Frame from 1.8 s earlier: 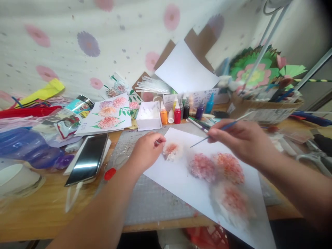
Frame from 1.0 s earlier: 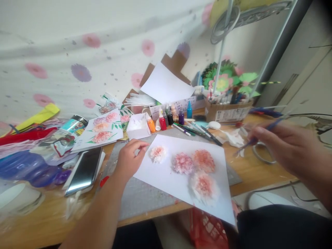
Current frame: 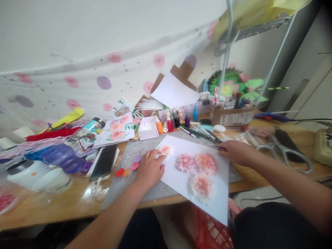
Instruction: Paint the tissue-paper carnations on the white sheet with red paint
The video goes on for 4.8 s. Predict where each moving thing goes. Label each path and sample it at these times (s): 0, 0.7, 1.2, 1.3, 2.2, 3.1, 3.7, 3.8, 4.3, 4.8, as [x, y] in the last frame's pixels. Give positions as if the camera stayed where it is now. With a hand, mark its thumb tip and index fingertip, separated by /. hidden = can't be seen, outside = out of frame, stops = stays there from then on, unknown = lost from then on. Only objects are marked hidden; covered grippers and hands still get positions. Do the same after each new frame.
thin blue paintbrush: [222, 147] [183, 143] [180, 149] [180, 150] [180, 149] [183, 149] [184, 152] [186, 149] [185, 152] [181, 147]
left hand: [162, 165]/[166, 157] [162, 166]/[168, 159] [154, 152]/[159, 151] [147, 138]/[151, 138] [150, 122]/[148, 122] [161, 141]/[160, 142] [164, 142]/[163, 144] [164, 141]/[163, 144] [168, 151]/[167, 153] [167, 153]/[166, 154]
right hand: [218, 153]/[219, 149] [176, 145]/[176, 148] [174, 152]/[170, 154] [174, 152]/[170, 155] [175, 151]/[171, 153] [178, 151]/[174, 153] [179, 154]/[172, 156] [179, 151]/[174, 152] [179, 154]/[173, 156] [174, 150]/[171, 151]

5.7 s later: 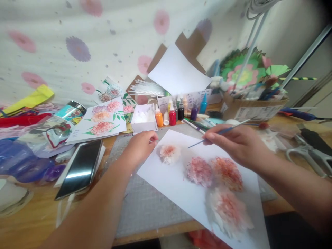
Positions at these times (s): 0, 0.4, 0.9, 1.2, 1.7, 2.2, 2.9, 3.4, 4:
thin blue paintbrush: [219, 133] [221, 139] [198, 154] [200, 151] [199, 154] [198, 151] [190, 153] [193, 159] [260, 140]
left hand: [155, 143]/[157, 143] [159, 146]/[160, 143] [156, 143]/[158, 141] [165, 146]/[164, 143] [172, 153]/[171, 152] [174, 152]/[170, 152] [164, 143]/[164, 145] [153, 149]/[155, 149] [172, 167]/[173, 152]
right hand: [206, 133]/[207, 146] [208, 141]/[206, 147] [189, 157]/[183, 157] [190, 154]/[183, 155] [189, 156]/[184, 158] [186, 152]/[185, 156] [181, 156]/[178, 159] [177, 159]/[177, 163] [237, 138]/[230, 140]

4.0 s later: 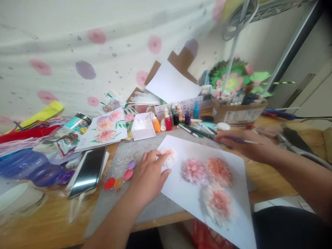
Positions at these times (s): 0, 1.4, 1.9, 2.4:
thin blue paintbrush: [238, 140] [235, 154] [235, 166] [227, 162]
white sheet with tissue-paper carnations: [200, 178] [195, 178] [189, 180] [189, 182]
left hand: [167, 167]/[169, 154] [184, 215]/[188, 217] [166, 192]/[160, 175] [160, 182]/[153, 166]
right hand: [219, 139]/[216, 141] [222, 160]/[218, 152] [217, 172]/[214, 166] [213, 166]/[215, 166]

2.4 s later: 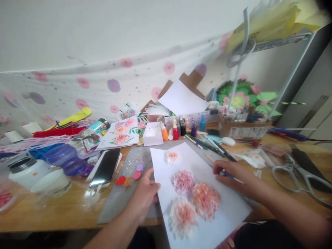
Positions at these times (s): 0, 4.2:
thin blue paintbrush: [228, 175] [192, 138]
white sheet with tissue-paper carnations: [191, 190] [186, 171]
clear plastic paint palette: [130, 171] [171, 156]
left hand: [165, 184]/[159, 170] [152, 142]/[152, 140]
right hand: [214, 176]/[217, 177] [174, 144]/[176, 144]

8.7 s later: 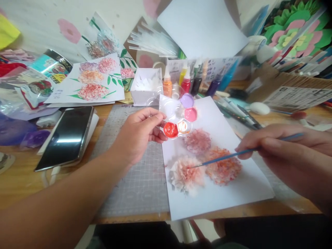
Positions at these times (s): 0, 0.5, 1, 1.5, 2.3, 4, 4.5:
thin blue paintbrush: [246, 151] [251, 151] [243, 164] [251, 156] [251, 147] [244, 153] [246, 158]
right hand: [260, 141]/[255, 143] [265, 144]/[255, 145] [252, 155]/[243, 153] [263, 142]/[255, 145] [260, 136]/[258, 140] [258, 137]/[252, 143] [259, 140]/[250, 146]

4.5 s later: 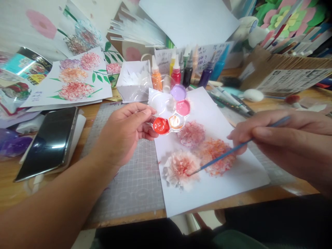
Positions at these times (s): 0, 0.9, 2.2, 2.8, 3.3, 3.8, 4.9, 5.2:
thin blue paintbrush: [239, 147] [240, 145] [253, 127] [237, 144] [230, 146] [234, 147] [244, 141] [235, 148]
clear plastic paint palette: [168, 107] [169, 107] [170, 110] [171, 110] [172, 109] [173, 110] [173, 112] [173, 113]
left hand: [152, 111]/[155, 114] [153, 111]/[155, 114] [157, 114]/[159, 118] [157, 114]/[158, 117] [156, 115]/[159, 116] [157, 115]/[159, 117] [160, 117]/[162, 120] [160, 118]/[162, 120]
right hand: [251, 127]/[243, 134] [253, 122]/[245, 133] [272, 103]/[260, 113] [246, 121]/[239, 133] [237, 126]/[229, 137] [241, 125]/[232, 134] [254, 121]/[248, 126] [243, 131]/[236, 135]

